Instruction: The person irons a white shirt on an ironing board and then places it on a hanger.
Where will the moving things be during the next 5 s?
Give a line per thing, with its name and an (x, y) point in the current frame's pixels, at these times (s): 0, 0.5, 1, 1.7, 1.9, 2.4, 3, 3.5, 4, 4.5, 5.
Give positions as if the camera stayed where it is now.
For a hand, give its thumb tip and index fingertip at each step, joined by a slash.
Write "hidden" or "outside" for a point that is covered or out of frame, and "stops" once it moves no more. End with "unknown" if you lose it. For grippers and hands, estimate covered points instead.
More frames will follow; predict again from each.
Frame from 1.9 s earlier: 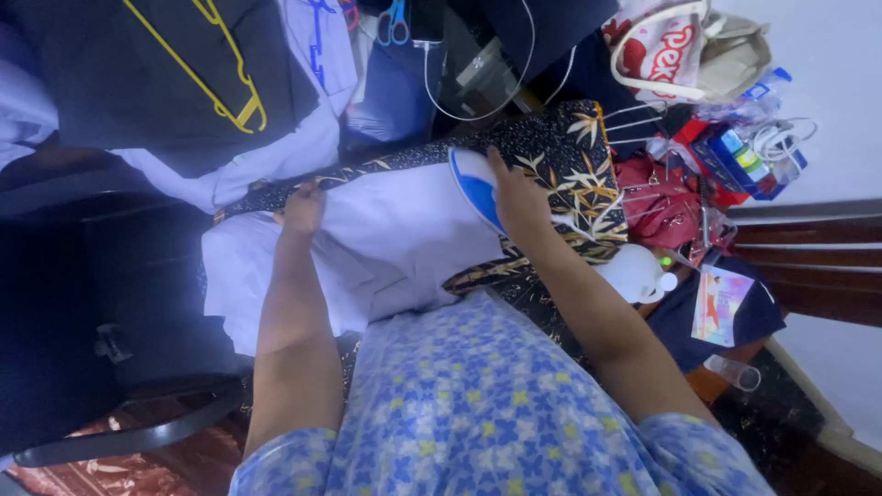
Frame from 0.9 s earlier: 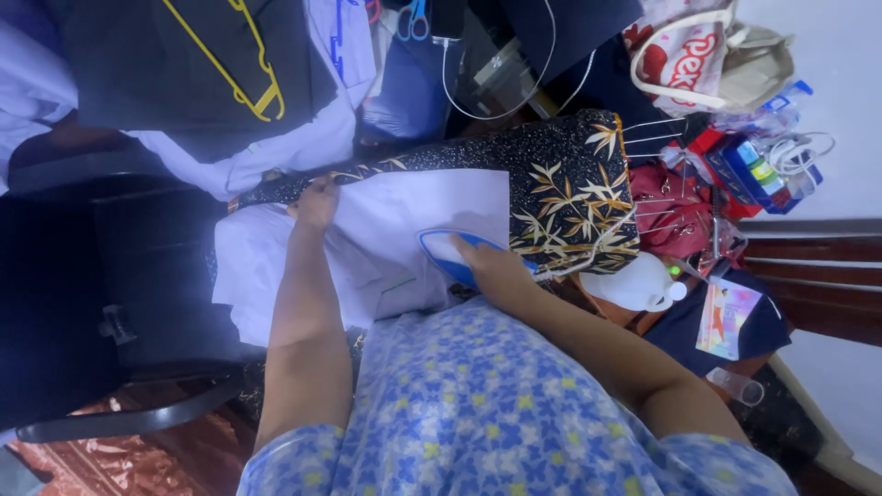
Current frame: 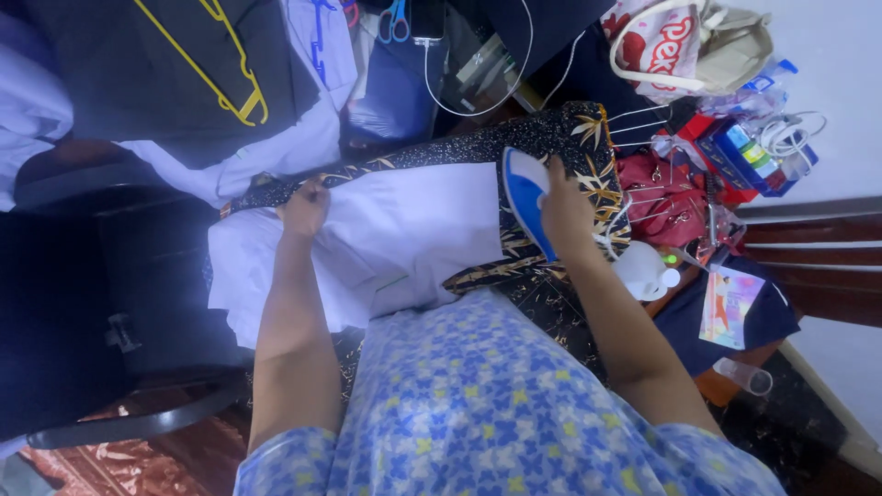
blue and white iron: (532, 201) (537, 186) (537, 186) (537, 186) (537, 186) (537, 186) (430, 235) (360, 260) (370, 255) (422, 239) (397, 220)
white shirt: (369, 245) (368, 250) (224, 151) (301, 113) (326, 156) (323, 182) (318, 187) (310, 180) (311, 176) (312, 177) (305, 174)
left hand: (325, 189)/(323, 179) (317, 214)/(314, 212) outside (259, 217)/(255, 210) (334, 273)/(328, 250) (315, 287)/(298, 294) (311, 269)/(327, 256) (293, 283)/(314, 279) (289, 286)/(325, 279) (300, 278)/(324, 282) (338, 267)/(327, 261)
right hand: (545, 198)/(560, 155) (448, 182)/(441, 154) outside (522, 110)/(508, 123) (496, 210)/(484, 199) (515, 216)/(509, 201) (471, 243)/(464, 216) (395, 265)/(386, 248) (406, 258)/(398, 241) (451, 240)/(448, 215) (408, 203)/(418, 189)

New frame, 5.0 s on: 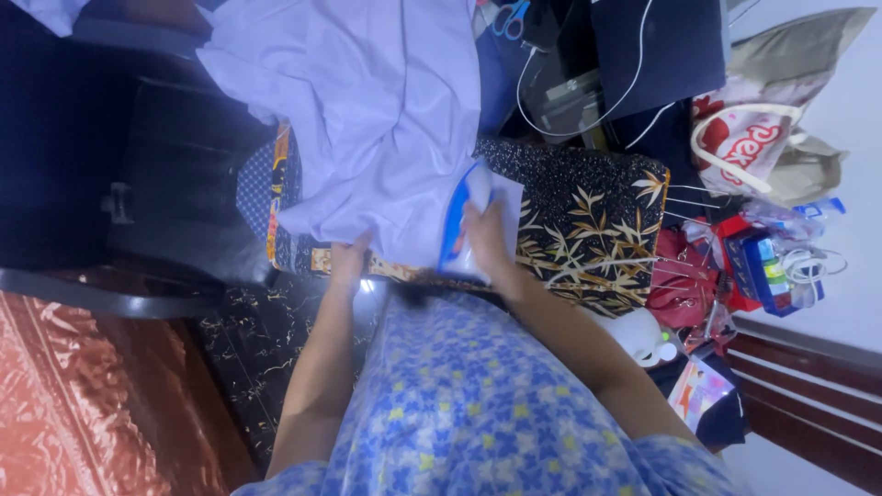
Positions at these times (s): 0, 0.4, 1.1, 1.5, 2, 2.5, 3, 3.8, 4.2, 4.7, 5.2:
blue and white iron: (467, 220) (458, 212) (510, 206) (451, 229) (501, 204) (443, 248) (412, 242) (491, 209) (480, 222) (531, 233) (640, 225)
white shirt: (379, 131) (370, 133) (376, 131) (382, 129) (383, 135) (387, 131) (379, 120) (382, 116) (380, 115) (381, 114) (391, 116)
left hand: (370, 232)/(361, 221) (371, 233)/(365, 226) (369, 233)/(359, 220) (366, 234)/(356, 216) (365, 233)/(358, 217) (357, 229)/(357, 219) (351, 226)/(347, 227) (350, 223)/(345, 210) (353, 223)/(348, 212) (297, 202)/(313, 188) (344, 176)/(340, 161)
right hand: (467, 204)/(480, 194) (456, 184)/(470, 188) (516, 191)/(540, 183) (447, 227)/(456, 205) (502, 201)/(515, 185) (441, 259)/(447, 242) (401, 250)/(405, 226) (483, 184)/(505, 174) (469, 196)/(507, 187) (532, 217)/(553, 209) (592, 217)/(618, 209)

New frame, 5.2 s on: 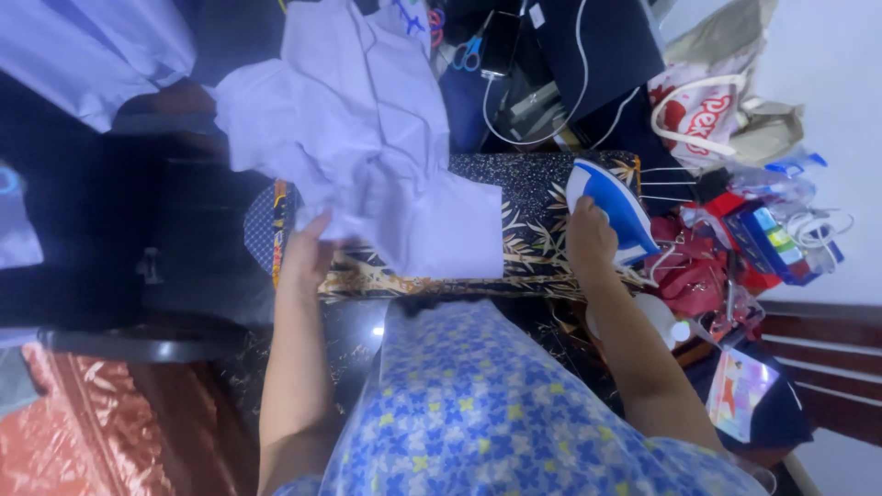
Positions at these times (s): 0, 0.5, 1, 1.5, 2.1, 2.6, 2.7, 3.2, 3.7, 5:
blue and white iron: (611, 212) (562, 225) (546, 278) (546, 278) (546, 278) (546, 278) (546, 278) (546, 278) (546, 278) (362, 293)
white shirt: (361, 152) (291, 123) (342, 220) (386, 233) (325, 249) (244, 373) (210, 462) outside (405, 311) (380, 305)
left hand: (325, 211)/(321, 199) (236, 138)/(126, 101) (389, 221)/(383, 227) (381, 251)/(357, 213) (139, 217)/(139, 222) outside outside outside (313, 218)/(300, 216) (300, 259)/(286, 258)
right hand: (566, 214)/(589, 202) (523, 243)/(528, 226) (381, 277)/(413, 195) (462, 179)/(444, 180) (461, 189)/(458, 187) (427, 250)/(427, 251) (426, 303)/(422, 308) (530, 389)/(521, 380) (533, 265)/(541, 240) (395, 284)/(390, 268)

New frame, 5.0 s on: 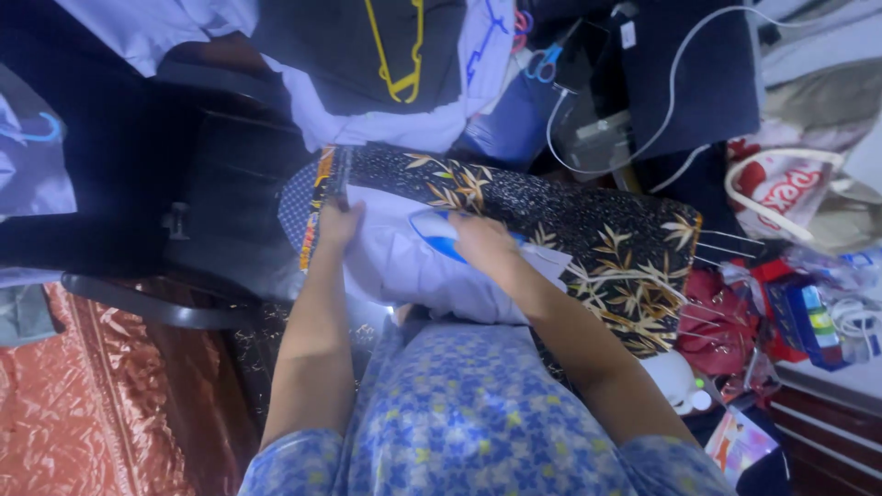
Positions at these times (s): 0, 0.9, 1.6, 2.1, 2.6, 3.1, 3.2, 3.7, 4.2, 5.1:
blue and white iron: (452, 234) (391, 185) (597, 259) (667, 258) (655, 261) stops
white shirt: (427, 265) (427, 258) (452, 260) (458, 265) (450, 266) (440, 277) (439, 278) (454, 258) (445, 250) (451, 217)
left hand: (361, 205)/(348, 201) (364, 211)/(352, 200) (377, 214)/(371, 198) (376, 221)/(370, 203) (365, 225)/(360, 215) (305, 265)/(291, 259) (286, 274)/(272, 272) (314, 219)/(301, 220) (321, 227)/(316, 222) (375, 199)/(366, 185)
right hand: (459, 242)/(456, 226) (414, 193)/(406, 185) (607, 260)/(615, 244) (605, 273)/(630, 255) (547, 285)/(558, 261) (553, 270)/(554, 256) (560, 260)/(569, 257) (585, 205)/(593, 202) (441, 214)/(436, 186) (433, 159)/(435, 154)

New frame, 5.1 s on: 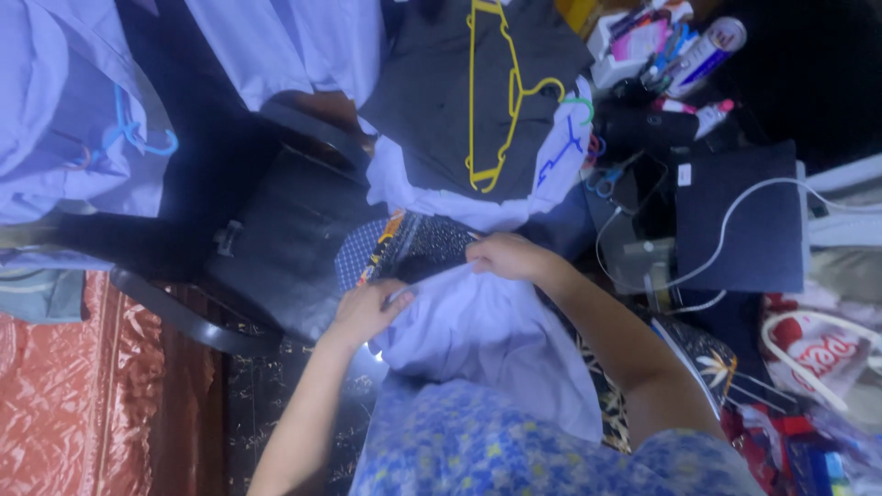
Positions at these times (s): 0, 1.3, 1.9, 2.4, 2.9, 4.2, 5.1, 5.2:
white shirt: (482, 338) (450, 325) (443, 347) (479, 428) outside outside outside outside
yellow plastic hanger: (496, 94) (491, 236) (472, 390) (439, 420) (442, 493) (323, 492) (274, 482) (284, 490)
left hand: (413, 307)/(407, 288) (371, 273)/(374, 259) (368, 312)/(362, 305) (414, 423)/(410, 406) outside outside outside outside
right hand: (475, 272)/(478, 265) (513, 226)/(517, 221) (517, 413)/(521, 401) (444, 430)/(441, 409) (454, 463)/(430, 441) (421, 380)/(422, 377) (355, 428)/(363, 415) (335, 456)/(326, 424)

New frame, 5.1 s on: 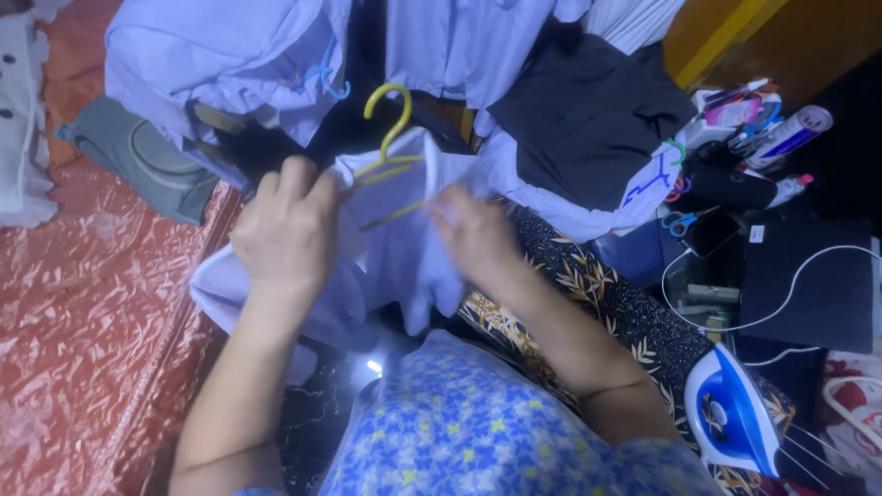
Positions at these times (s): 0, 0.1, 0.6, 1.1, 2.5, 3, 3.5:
white shirt: (372, 248) (383, 242) (398, 236) (386, 171) (457, 10) outside outside
yellow plastic hanger: (386, 172) (394, 176) (400, 191) (430, 87) hidden hidden outside
left hand: (332, 191)/(329, 186) (340, 200)/(334, 185) (350, 185)/(344, 173) (246, 121)/(192, 53) outside outside (284, 17)/(289, 9)
right hand: (430, 210)/(439, 203) (406, 231)/(406, 207) (455, 200)/(472, 195) (491, 99)/(509, 94) unknown

